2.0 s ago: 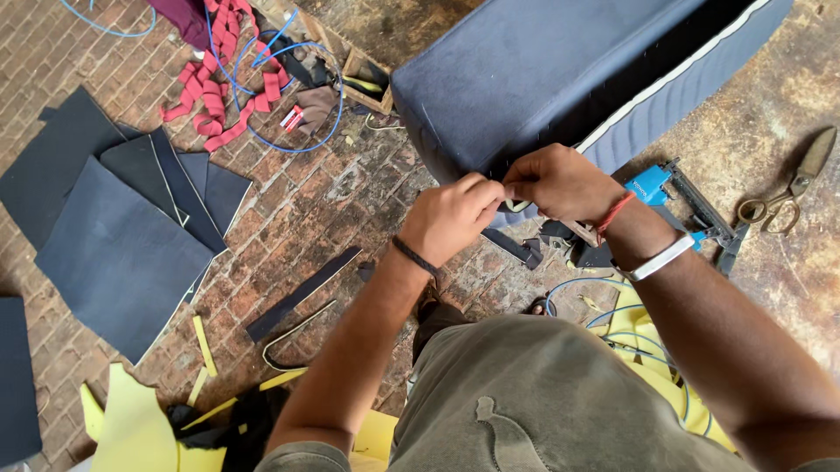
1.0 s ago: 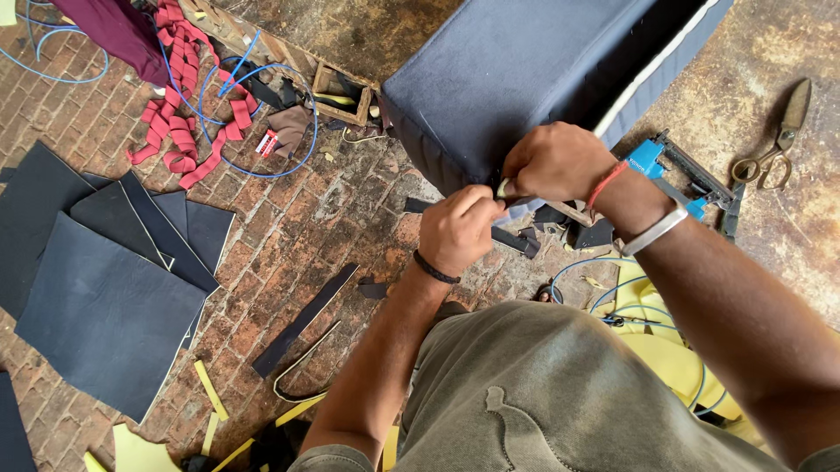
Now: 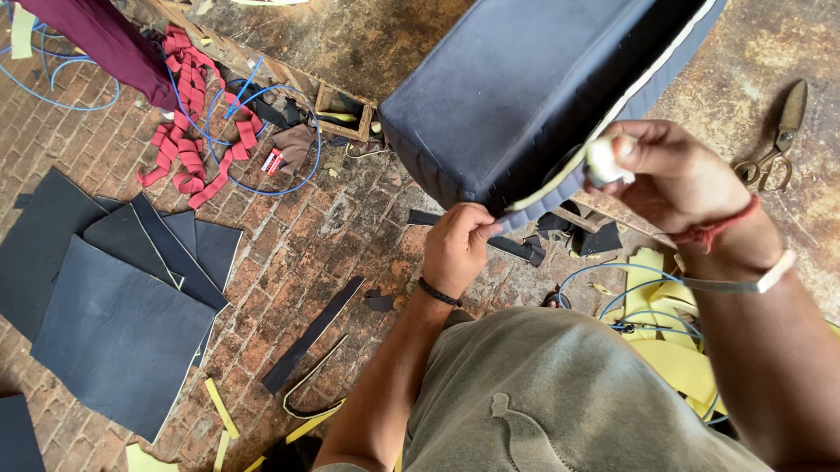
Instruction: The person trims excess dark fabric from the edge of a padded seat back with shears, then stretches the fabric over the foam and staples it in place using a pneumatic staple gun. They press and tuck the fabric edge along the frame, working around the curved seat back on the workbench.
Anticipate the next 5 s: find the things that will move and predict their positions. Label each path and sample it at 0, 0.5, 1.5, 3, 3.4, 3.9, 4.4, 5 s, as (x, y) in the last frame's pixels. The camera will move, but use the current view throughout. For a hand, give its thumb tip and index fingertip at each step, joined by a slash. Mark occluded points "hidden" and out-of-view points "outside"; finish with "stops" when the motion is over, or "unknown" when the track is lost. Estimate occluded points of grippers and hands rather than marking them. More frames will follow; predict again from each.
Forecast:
padded seat back in dark blue fabric: (538, 94) (543, 97) (527, 83) (525, 84) (525, 97) (523, 97) (527, 105) (526, 115)
left hand: (500, 221)/(488, 220) (463, 217)/(457, 209) (487, 205)/(479, 200) (506, 207)/(499, 207) (475, 214)/(443, 190) (493, 213)/(436, 176) (479, 220)/(474, 211) (494, 218)/(478, 159)
right hand: (606, 153)/(588, 168) (569, 219)/(563, 196) (504, 201)/(505, 199) (505, 214)/(504, 199) (508, 189)/(518, 181) (503, 188)/(513, 179) (509, 189)/(519, 181) (511, 206)/(523, 198)

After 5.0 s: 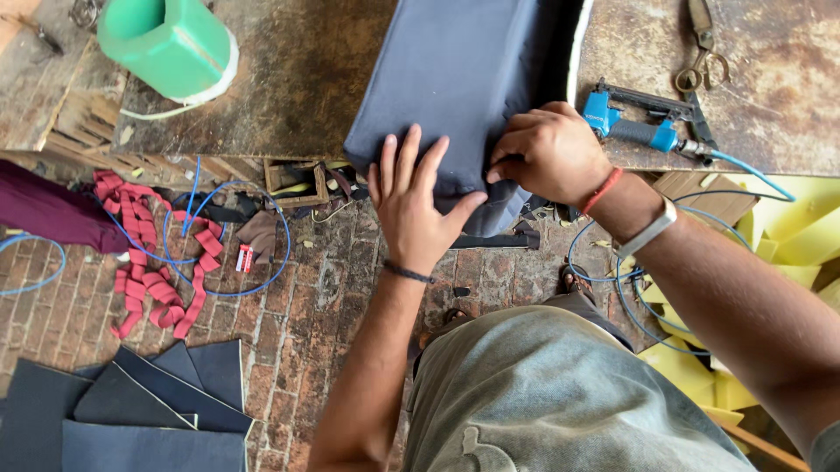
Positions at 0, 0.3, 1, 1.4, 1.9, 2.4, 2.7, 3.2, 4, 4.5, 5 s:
padded seat back in dark blue fabric: (470, 85) (468, 89) (473, 79) (481, 64) (490, 53) (504, 50) (489, 40) (487, 54) (486, 45) (496, 32) outside
blue pneumatic staple gun: (637, 122) (637, 122) (637, 122) (637, 122) (637, 122) (621, 110) (597, 118) (614, 164) (659, 131) (620, 131) (623, 108)
left hand: (482, 195)/(443, 144) (481, 214)/(450, 141) (503, 203)/(457, 140) (504, 191)/(464, 146) (499, 192)/(463, 142) (490, 189)/(439, 127) (489, 180)/(424, 124) (510, 171)/(445, 125) (546, 170)/(470, 134) (506, 150)/(472, 130) (515, 144)/(490, 149)
right hand: (493, 176)/(501, 164) (485, 181)/(493, 169) (495, 208)/(502, 192) (511, 195)/(504, 169) (500, 175)/(499, 165) (603, 157)/(629, 104) (603, 148)/(611, 103) (625, 205)/(653, 194) (653, 191)/(647, 171) (631, 174)/(646, 170) (621, 131)/(619, 104)

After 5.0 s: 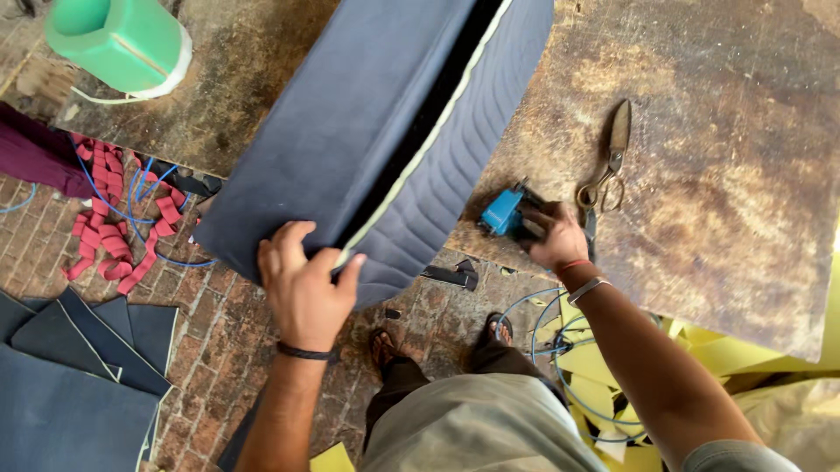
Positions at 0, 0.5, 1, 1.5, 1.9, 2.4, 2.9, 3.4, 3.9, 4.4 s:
padded seat back in dark blue fabric: (394, 125) (396, 122) (358, 182) (361, 181) (368, 152) (383, 117) (401, 90) (415, 74) (415, 50) (429, 15)
blue pneumatic staple gun: (521, 218) (533, 240) stops
large brass-handled shears: (613, 163) (610, 159) (407, 353) (300, 367) (303, 356) (334, 301) (371, 251) (402, 208) (416, 155) (464, 93)
long foam-backed dark fabric strip: hidden hidden hidden hidden hidden hidden (361, 222) (356, 245) (392, 205) (414, 171)
left hand: (362, 256)/(337, 256) (334, 272)/(318, 261) (340, 279)/(325, 272) (354, 285)/(340, 277) (347, 283)/(333, 279) (326, 281)/(312, 276) (304, 281)/(288, 276) (370, 201)/(362, 175) (423, 139)/(404, 147) (419, 147)/(397, 152)
right hand: (524, 233)/(528, 207) (589, 158)/(582, 171) (417, 422)/(415, 408) (310, 384)/(292, 389) (309, 359)/(300, 378) (344, 301)/(332, 326) (361, 251)/(356, 280) (378, 227)/(378, 255) (401, 196)/(400, 229) (454, 162)/(435, 189)

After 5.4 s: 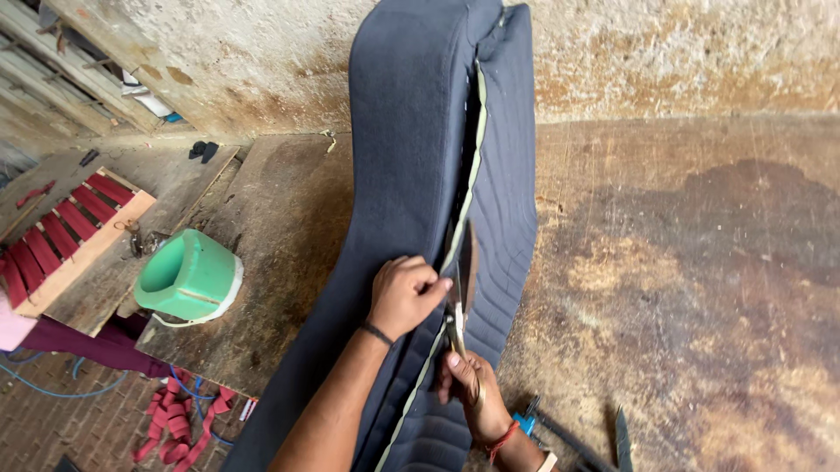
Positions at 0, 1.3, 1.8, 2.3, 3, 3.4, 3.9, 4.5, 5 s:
padded seat back in dark blue fabric: (427, 249) (406, 292) (406, 292) (384, 327) (374, 324) (374, 326) (364, 341) (351, 352) (347, 359)
blue pneumatic staple gun: (549, 433) (549, 433) (549, 433) (543, 425) (469, 316) (485, 315) (466, 344) (444, 371) (419, 405)
large brass-handled shears: (458, 308) (564, 299) (569, 285) (589, 313) stops
long foam-backed dark fabric strip: (437, 341) (441, 414) (653, 346) (502, 389) stops
left hand: (453, 278)/(434, 286) (535, 465)/(524, 456) (643, 317)/(613, 296) (440, 342)/(416, 330) (434, 329)/(419, 329) (434, 336)/(417, 333) (421, 386)/(404, 381) (400, 427)/(382, 427) (390, 458)/(368, 444)
right hand: (451, 353)/(447, 374) (543, 330)/(548, 335) (560, 396)/(570, 383) (557, 451)/(562, 418) (486, 336)/(500, 338) (505, 340)/(517, 339) (488, 360)/(510, 358) (463, 400)/(483, 394) (443, 425)/(471, 415)

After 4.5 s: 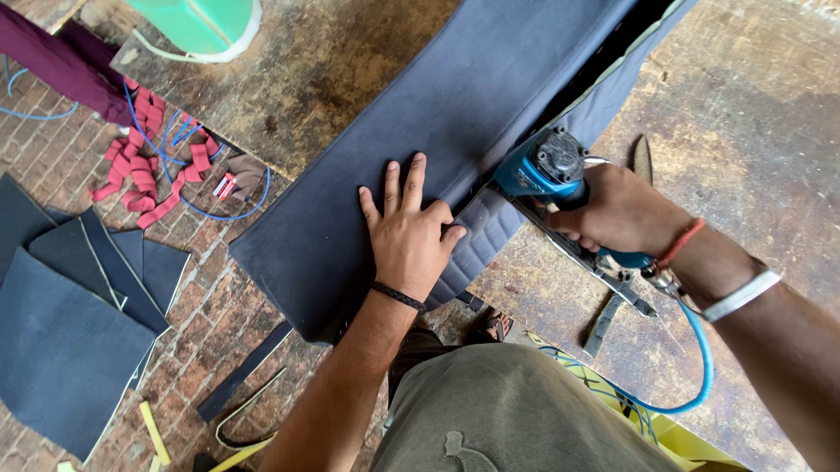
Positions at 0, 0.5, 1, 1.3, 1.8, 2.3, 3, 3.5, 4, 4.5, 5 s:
padded seat back in dark blue fabric: (453, 138) (452, 137) (459, 137) (454, 157) (458, 172) (454, 183) (465, 176) (461, 178) (470, 175) (466, 179) (473, 151)
blue pneumatic staple gun: (558, 186) (470, 261) (365, 293) (290, 385) outside outside outside outside outside outside outside
left hand: (462, 232)/(445, 226) (445, 254)/(426, 236) (422, 252)/(402, 250) (399, 303)/(384, 286) (398, 293)/(383, 291) (384, 323)/(354, 291) (370, 326)/(365, 297) (332, 334)/(350, 305) (333, 334)/(351, 306) (333, 332)/(347, 309) (321, 344)/(335, 316)
right hand: (544, 223)/(561, 225) (515, 240)/(541, 240) (502, 264)/(531, 268) (488, 289)/(517, 292) (453, 334)/(493, 337) (436, 353)/(459, 358) (426, 372)/(461, 385) (432, 383)/(471, 403) (412, 380)/(451, 395) (421, 397)/(459, 403) (445, 395)/(463, 400)

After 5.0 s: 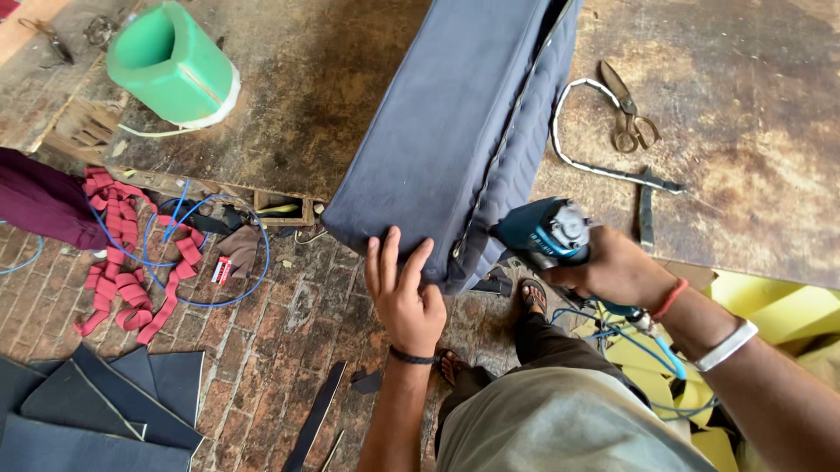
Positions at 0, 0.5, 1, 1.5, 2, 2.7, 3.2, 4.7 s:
padded seat back in dark blue fabric: (459, 125) (461, 77) stops
blue pneumatic staple gun: (554, 243) (614, 179) (638, 136) outside outside outside outside outside
left hand: (419, 280)/(426, 241) (516, 222)/(499, 166) (550, 121)/(527, 65) outside outside outside outside (584, 76)/(572, 11)
right hand: (550, 279)/(567, 281) (610, 204)/(612, 185) (629, 156)/(639, 154) outside outside outside outside outside

